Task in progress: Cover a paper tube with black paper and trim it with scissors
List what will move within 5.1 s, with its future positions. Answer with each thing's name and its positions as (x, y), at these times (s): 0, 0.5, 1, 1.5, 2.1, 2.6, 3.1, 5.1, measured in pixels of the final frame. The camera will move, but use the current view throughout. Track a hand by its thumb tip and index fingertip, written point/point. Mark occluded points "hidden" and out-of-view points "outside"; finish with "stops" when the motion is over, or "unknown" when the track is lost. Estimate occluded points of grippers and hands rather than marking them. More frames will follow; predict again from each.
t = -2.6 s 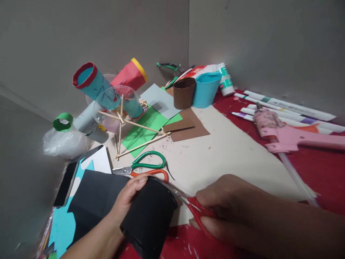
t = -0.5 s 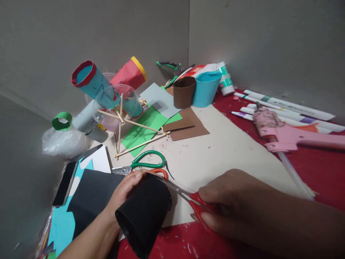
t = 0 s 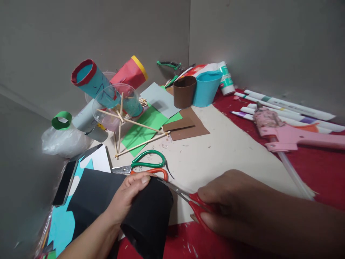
black paper-covered tube: (148, 216) (142, 203) (141, 211) (142, 212) (143, 212) (149, 215) (147, 215) (142, 212)
red-handled scissors: (193, 199) (192, 192) (191, 196) (190, 195) (189, 198) stops
left hand: (151, 177)/(154, 187) (141, 169)/(152, 175) (139, 170)/(172, 184) (143, 172)/(169, 195) (142, 173)/(173, 196) (147, 174)/(175, 198) (148, 174)/(173, 197) (139, 168)/(157, 182)
right hand: (206, 208)/(225, 223) (201, 203)/(224, 214) (201, 209)/(220, 222) (197, 213)/(218, 223) (207, 215)/(221, 222) (207, 217)/(219, 225) (204, 215)/(225, 227) (208, 218)/(223, 226)

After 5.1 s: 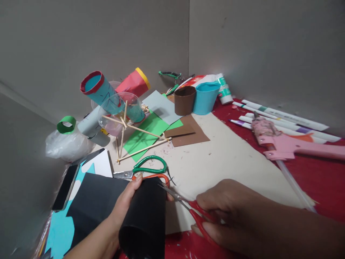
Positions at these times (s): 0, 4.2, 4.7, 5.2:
red-handled scissors: (192, 206) (195, 215) (195, 215) (195, 210)
right hand: (211, 226)/(226, 234) (212, 231)/(229, 245) (210, 229)/(233, 243) (210, 222)/(231, 232)

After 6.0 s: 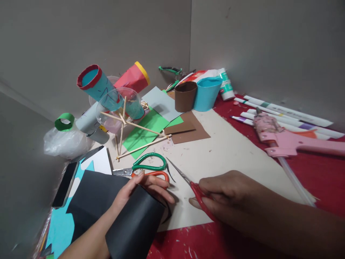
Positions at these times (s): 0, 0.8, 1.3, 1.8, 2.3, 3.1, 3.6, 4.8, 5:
black paper-covered tube: (135, 223) (187, 206) (197, 187) stops
red-handled scissors: (195, 189) (213, 167) (225, 154) (249, 145) (252, 147) (230, 146) (226, 148) (227, 143) (226, 144)
left hand: (146, 171)/(167, 186) (179, 163)/(193, 177) (181, 175)/(172, 161) (198, 225)/(216, 209) (218, 221)/(225, 211) (225, 210)/(204, 221) (232, 209)/(217, 223) (221, 216)/(199, 227) (201, 207)/(190, 222)
right hand: (198, 200)/(225, 212) (198, 178)/(244, 194) (207, 158)/(237, 185) (226, 147)/(260, 176) (240, 152)/(255, 179) (223, 159)/(243, 183) (216, 161)/(249, 186) (215, 155)/(245, 182) (215, 155)/(245, 183)

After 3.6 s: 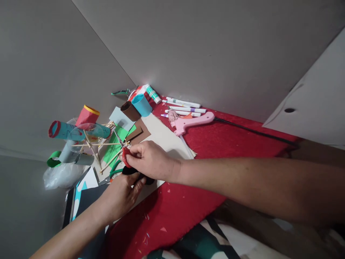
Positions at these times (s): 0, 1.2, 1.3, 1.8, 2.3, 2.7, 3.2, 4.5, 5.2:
black paper-covered tube: (140, 176) (140, 176) (140, 176) (140, 176) (140, 176) (140, 176) (140, 176) (123, 171) (121, 175)
red-handled scissors: (125, 150) (125, 148) (124, 148) (125, 150) (126, 150) (126, 151) (126, 150) (128, 165) (128, 160)
left hand: (146, 180)/(146, 191) (142, 185)/(135, 197) (132, 185)/(131, 196) (137, 179)/(132, 180) (142, 178)/(136, 189) (142, 177)/(138, 188) (143, 177)/(140, 187) (130, 181)/(132, 184) (148, 230)/(140, 195)
right hand: (124, 158)/(137, 165) (122, 155)/(136, 164) (122, 156)/(135, 164) (123, 155)/(136, 164) (123, 155)/(139, 163) (124, 156)/(138, 164) (125, 155)/(140, 162) (132, 171)/(138, 175) (130, 166)/(136, 168)

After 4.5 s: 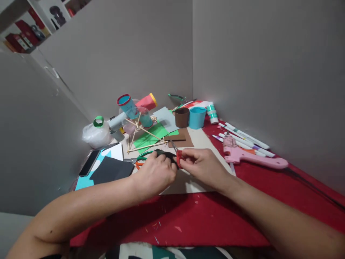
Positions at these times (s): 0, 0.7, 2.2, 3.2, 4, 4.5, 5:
black paper-covered tube: (166, 156) (168, 159) (166, 170) (161, 172) (159, 178) (143, 179) (141, 175)
red-handled scissors: (178, 155) (185, 150) (182, 160) (182, 164) (180, 179) (173, 174) (170, 182)
left hand: (170, 168)/(168, 171) (163, 215)/(164, 185) outside/(149, 225) (150, 168)/(161, 163) (148, 169)/(156, 171) (141, 166)/(156, 170) (142, 164)/(156, 171)
right hand: (180, 161)/(184, 167) (185, 156)/(188, 161) (177, 167)/(184, 169) (175, 167)/(185, 179) (169, 182)/(180, 192) (171, 178)/(183, 184) (177, 194)/(181, 192)

